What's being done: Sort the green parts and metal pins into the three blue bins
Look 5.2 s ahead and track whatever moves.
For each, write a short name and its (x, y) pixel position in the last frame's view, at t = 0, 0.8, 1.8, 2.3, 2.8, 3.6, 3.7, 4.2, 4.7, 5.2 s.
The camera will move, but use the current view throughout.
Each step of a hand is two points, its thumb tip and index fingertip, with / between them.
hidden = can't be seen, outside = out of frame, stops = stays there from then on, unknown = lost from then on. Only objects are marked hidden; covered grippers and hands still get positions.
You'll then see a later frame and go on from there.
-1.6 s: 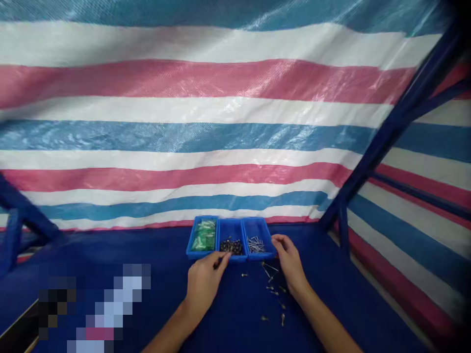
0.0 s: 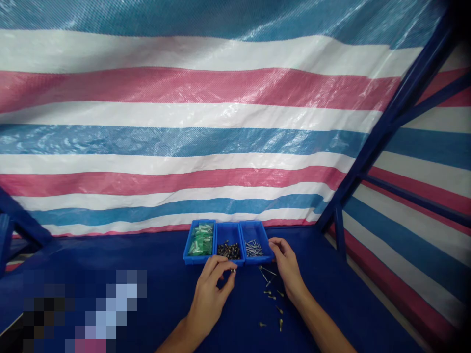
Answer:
small brass pin: (233, 270) (235, 270) (232, 268) (234, 274) (234, 274) (228, 264) (226, 261) hidden hidden hidden
left hand: (233, 270)/(237, 268) (236, 271)/(235, 272) (233, 270)/(237, 266) (237, 276)/(237, 274) (236, 275)/(237, 274) (228, 266)/(232, 260) (227, 263)/(230, 257) (224, 262)/(228, 252) (222, 261)/(229, 252) (262, 333)/(274, 300)

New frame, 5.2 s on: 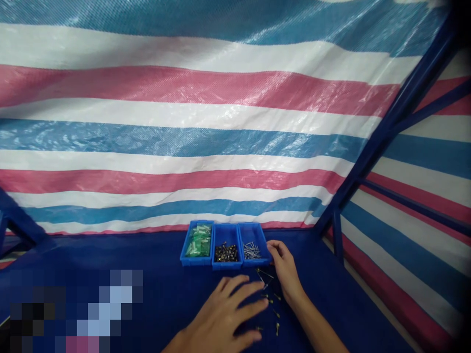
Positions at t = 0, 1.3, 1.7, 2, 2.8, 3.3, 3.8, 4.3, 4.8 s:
small brass pin: (258, 328) (238, 281) (234, 277) (231, 272) (224, 264) (223, 261) (223, 262) (225, 262) hidden
left hand: (260, 338)/(271, 304) (235, 283)/(242, 280) (232, 278)/(237, 273) (230, 276)/(235, 271) (225, 267)/(229, 261) (224, 264)/(227, 258) (224, 265)/(229, 256) stops

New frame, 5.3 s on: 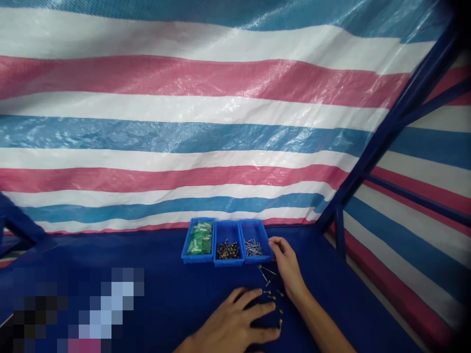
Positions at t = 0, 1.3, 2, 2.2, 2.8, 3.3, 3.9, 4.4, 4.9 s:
small brass pin: (267, 292) hidden hidden hidden hidden hidden hidden (245, 285) (241, 280)
left hand: outside/(282, 336) (266, 339)/(280, 299) (268, 344)/(279, 300) (270, 347)/(279, 299) (256, 309)/(259, 304) (251, 292)/(248, 295) (248, 287)/(248, 287) (247, 287)/(248, 285) (240, 283)/(246, 280)
right hand: (270, 240)/(269, 242) (270, 241)/(269, 242) (272, 245)/(273, 241) (271, 245)/(273, 243) (271, 246)/(273, 243) (275, 244)/(276, 240) (278, 243)/(279, 241) (277, 243)/(279, 241) (273, 243)/(273, 241)

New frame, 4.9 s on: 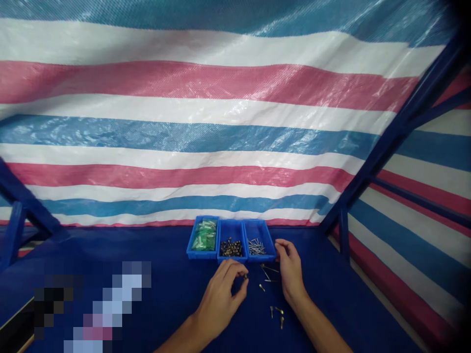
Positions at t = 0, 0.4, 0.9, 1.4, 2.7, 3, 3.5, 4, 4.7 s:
small brass pin: (245, 277) (245, 276) (246, 276) (249, 284) (236, 262) (238, 264) (240, 269) (240, 267) hidden
left hand: (244, 279)/(250, 277) (244, 278)/(250, 278) (244, 278)/(252, 275) (251, 286)/(252, 285) (234, 264)/(240, 260) (235, 266)/(238, 263) (238, 271)/(240, 267) (236, 269)/(240, 265) (226, 256)/(229, 250)

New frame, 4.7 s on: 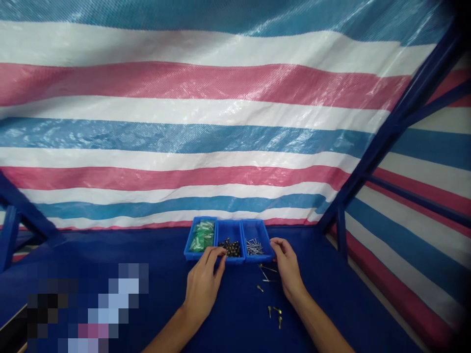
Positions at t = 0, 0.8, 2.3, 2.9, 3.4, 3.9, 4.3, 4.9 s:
small brass pin: (259, 288) (259, 288) hidden hidden (241, 278) (239, 275) stops
left hand: (223, 256)/(226, 251) (222, 257)/(229, 246) (241, 287)/(240, 285) (245, 284)/(245, 285) (240, 279)/(247, 277) (240, 278)/(244, 275) (239, 276)/(241, 276) (237, 273)/(240, 270)

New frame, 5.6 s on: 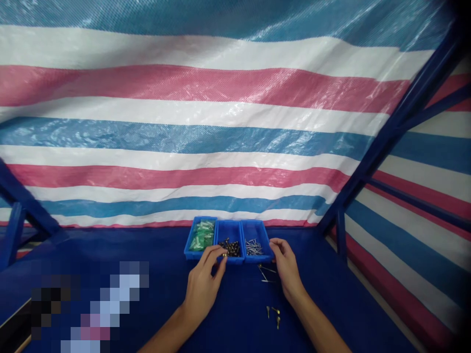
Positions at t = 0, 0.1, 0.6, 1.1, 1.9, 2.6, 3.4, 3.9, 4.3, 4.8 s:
long silver nail: (264, 280) (264, 280) (264, 280) (264, 280) (264, 280) hidden hidden hidden hidden (258, 295)
left hand: (224, 259)/(227, 253) (224, 259)/(227, 252) (225, 258)/(227, 251) (223, 258)/(227, 249) (249, 296)/(257, 283) outside/(278, 296) outside/(276, 291) (270, 334)/(271, 288) (255, 304)/(265, 295) (252, 296)/(254, 295)
right hand: (271, 242)/(270, 242) (271, 242)/(271, 242) (271, 243)/(270, 243) (271, 242)/(271, 242) (270, 242)/(271, 242) (270, 243)/(271, 243) (277, 245)/(276, 245) (283, 245)/(281, 247) (282, 244)/(280, 245) (280, 243)/(279, 244)

